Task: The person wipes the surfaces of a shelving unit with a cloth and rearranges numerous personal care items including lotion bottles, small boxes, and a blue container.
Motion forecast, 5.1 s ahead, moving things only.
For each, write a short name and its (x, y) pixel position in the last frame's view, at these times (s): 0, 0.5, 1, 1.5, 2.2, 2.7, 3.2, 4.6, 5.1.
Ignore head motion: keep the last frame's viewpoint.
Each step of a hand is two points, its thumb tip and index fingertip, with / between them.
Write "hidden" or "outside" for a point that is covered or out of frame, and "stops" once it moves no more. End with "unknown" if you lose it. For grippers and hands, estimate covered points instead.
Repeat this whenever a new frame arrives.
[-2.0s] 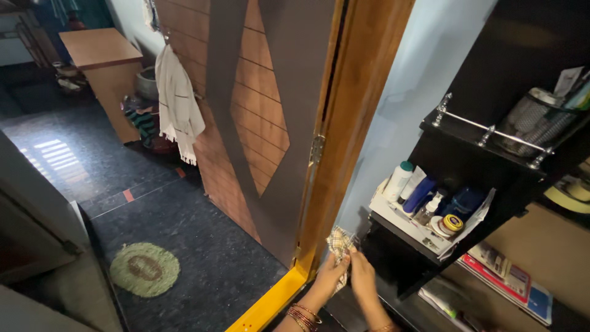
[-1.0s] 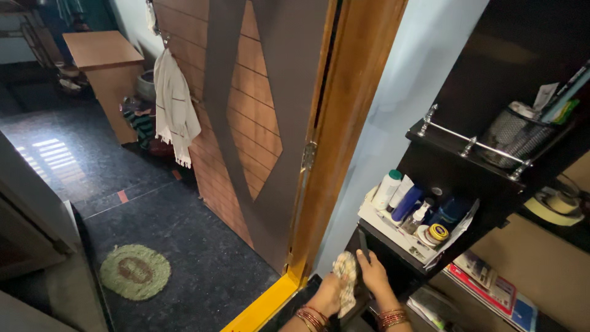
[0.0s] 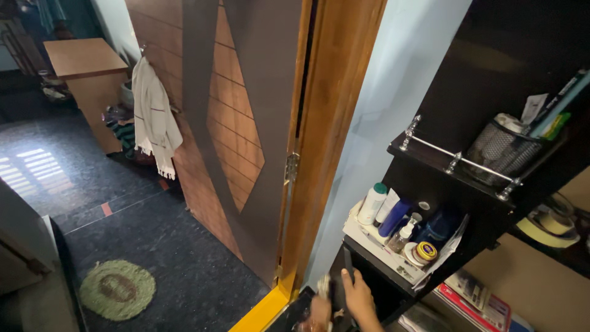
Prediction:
checkered cloth: (324, 290) (302, 286) (301, 266) (293, 276) (301, 291) (295, 295) (315, 284) (359, 314) (363, 309)
small black cabinet door: (342, 290) (332, 286) (322, 276) (318, 274) (316, 277) (316, 277) (315, 275) (319, 280) (322, 276)
left hand: (337, 282)/(341, 283) (304, 284)/(302, 273) (295, 269)/(289, 253) (291, 248)/(297, 245) (312, 263)/(304, 262) (311, 262)/(306, 261) (312, 263)/(307, 260) (316, 266)/(307, 262) (318, 262)/(309, 257)
right hand: (345, 270)/(353, 268) (332, 269)/(345, 257) (306, 278)/(310, 264) (297, 285)/(294, 274) (293, 284)/(304, 273) (280, 291)/(291, 285) (314, 280)/(330, 266) (355, 323)/(362, 317) (335, 308)/(350, 292)

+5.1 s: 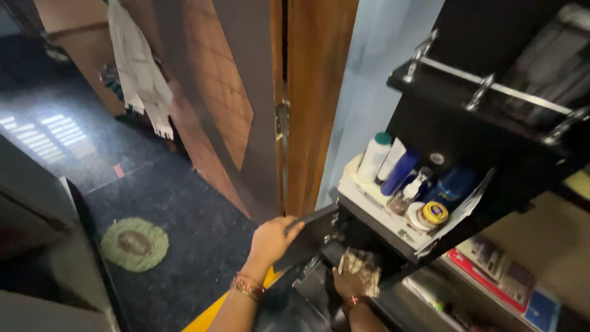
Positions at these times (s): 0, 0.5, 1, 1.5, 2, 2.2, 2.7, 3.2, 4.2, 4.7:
checkered cloth: (361, 270) (369, 276) (370, 255) (337, 256) (325, 262) (342, 258) (379, 270) (369, 275) outside outside
small black cabinet door: (308, 240) (308, 241) (309, 234) (302, 248) (303, 246) (302, 248) (302, 246) (305, 242) (313, 246) (315, 257)
left hand: (302, 226)/(295, 220) (302, 224)/(296, 218) (303, 221)/(296, 215) (301, 230)/(296, 226) (300, 230)/(295, 226) (300, 231)/(294, 226) (299, 232)/(294, 227) (299, 229)/(293, 225) (304, 233)/(296, 227) (313, 253)/(304, 244)
right hand: (332, 269)/(348, 254) (341, 267)/(368, 256) (352, 248)/(356, 254) (336, 266)/(331, 256) (331, 267)/(329, 268) (345, 262)/(344, 258) (361, 279)/(366, 276) (352, 273)/(362, 265) outside/(419, 317) outside

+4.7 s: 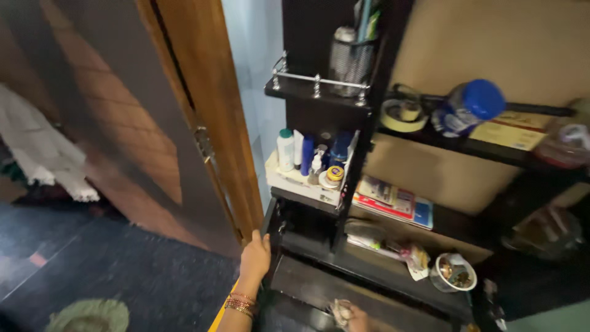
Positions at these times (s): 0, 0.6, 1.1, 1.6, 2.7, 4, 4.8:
checkered cloth: (342, 314) (474, 246) (449, 244) (476, 246) (470, 232) (391, 200) (483, 220)
small black cabinet door: (270, 238) (299, 229) (308, 221) (311, 218) stops
stack of booklets with red packet on top: (390, 201) (390, 201) (390, 201) (390, 201) (400, 200) (366, 264) (381, 262)
left hand: (267, 234)/(257, 231) (315, 232)/(303, 235) (329, 218)/(320, 222) (329, 217)/(321, 221) (389, 191)/(385, 193) (346, 261)/(341, 250) (360, 256)/(356, 245)
right hand: (341, 299)/(339, 288) (467, 266)/(482, 242) (456, 264)/(451, 245) (468, 254)/(466, 253) (472, 251)/(461, 229) (399, 213)/(392, 203) (467, 237)/(470, 237)

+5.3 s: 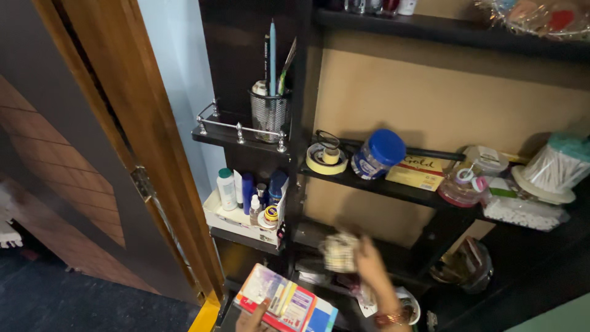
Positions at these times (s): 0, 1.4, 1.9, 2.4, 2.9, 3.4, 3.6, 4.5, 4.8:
checkered cloth: (341, 252) (400, 253) (398, 260) stops
stack of booklets with red packet on top: (284, 302) (295, 302) (299, 304) (318, 301) (311, 312) (259, 329) (251, 320) (251, 295) (255, 297)
white card with orange and green stripes: hidden hidden hidden hidden (325, 268) (332, 244) (325, 240) (317, 241) (317, 241)
left hand: (267, 303)/(262, 288) (276, 299)/(274, 290) (280, 300)/(276, 292) (308, 298)/(306, 281) (298, 302)/(295, 290) (224, 323)/(239, 314) (217, 315)/(232, 304) (227, 286)/(237, 275) (232, 286)/(246, 274)
right hand: (353, 247)/(358, 235) (387, 258)/(393, 247) (372, 272)/(377, 264) (335, 281)/(327, 274) (345, 266)/(344, 261) (340, 265)/(331, 249) (334, 262)/(323, 245) (268, 273)/(263, 272) (281, 258)/(277, 255)

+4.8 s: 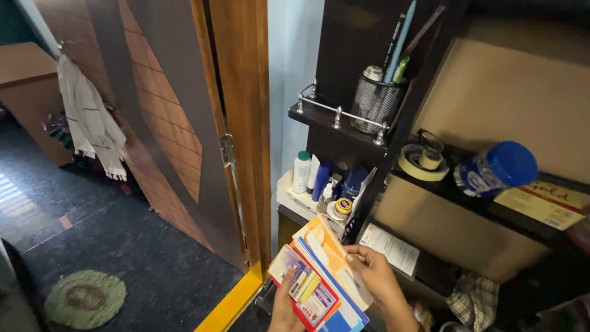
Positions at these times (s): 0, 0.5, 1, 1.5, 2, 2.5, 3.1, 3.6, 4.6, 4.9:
stack of booklets with red packet on top: (312, 289) (293, 283) (284, 279) (290, 276) (307, 279) (290, 278) (286, 277) (294, 280) (285, 280) (279, 276)
orange booklet: (336, 255) (430, 254) (404, 256) (401, 253) (401, 253) (401, 253) (401, 253) hidden hidden hidden
dark blue booklet: (330, 279) (312, 275) (305, 269) (306, 265) (313, 268) (344, 256) (394, 255) stops
white and purple dotted booklet: hidden hidden hidden hidden hidden hidden hidden hidden (361, 254) (416, 249)
left hand: (292, 270)/(307, 263) (272, 266)/(284, 259) (263, 262)/(276, 257) (270, 259)/(281, 254) (289, 261)/(303, 256) (269, 256)/(284, 253) (263, 255)/(278, 253) (274, 257)/(286, 254) (266, 256)/(277, 254) (257, 252)/(270, 251)
right hand: (345, 258)/(341, 253) (439, 269)/(445, 259) (403, 275)/(396, 254) (374, 266)/(378, 256) (330, 265)/(323, 263) (381, 261)/(378, 252) (410, 282)/(404, 260) (376, 268)/(373, 257) (390, 266)/(391, 259) (432, 275)/(430, 259)

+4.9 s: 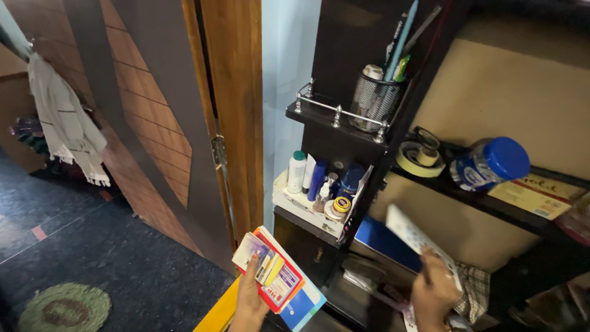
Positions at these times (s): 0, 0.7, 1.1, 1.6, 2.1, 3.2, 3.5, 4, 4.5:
stack of booklets with red packet on top: (277, 278) (284, 282) (303, 287) (305, 286) (299, 287) (311, 287) (323, 293) (345, 301) (361, 311)
white and purple dotted booklet: (421, 245) (399, 251) (396, 250) (396, 250) (396, 250) hidden hidden hidden hidden
light blue booklet: hidden hidden hidden (322, 259) (414, 268) (400, 251) stops
left hand: (254, 255)/(267, 253) (263, 262)/(276, 261) (285, 267)/(291, 260) (292, 270)/(293, 259) (282, 267)/(287, 260) (293, 269)/(298, 261) (310, 274)/(315, 267) (330, 285)/(336, 276) (343, 299)/(348, 291)
right hand: (428, 270)/(425, 255) (390, 262)/(392, 251) (332, 277)/(322, 276) (332, 278)/(334, 273) (426, 279)/(430, 274) (383, 261)/(381, 251) (347, 290)/(337, 287) (379, 293)/(373, 290) (393, 305)/(390, 306)

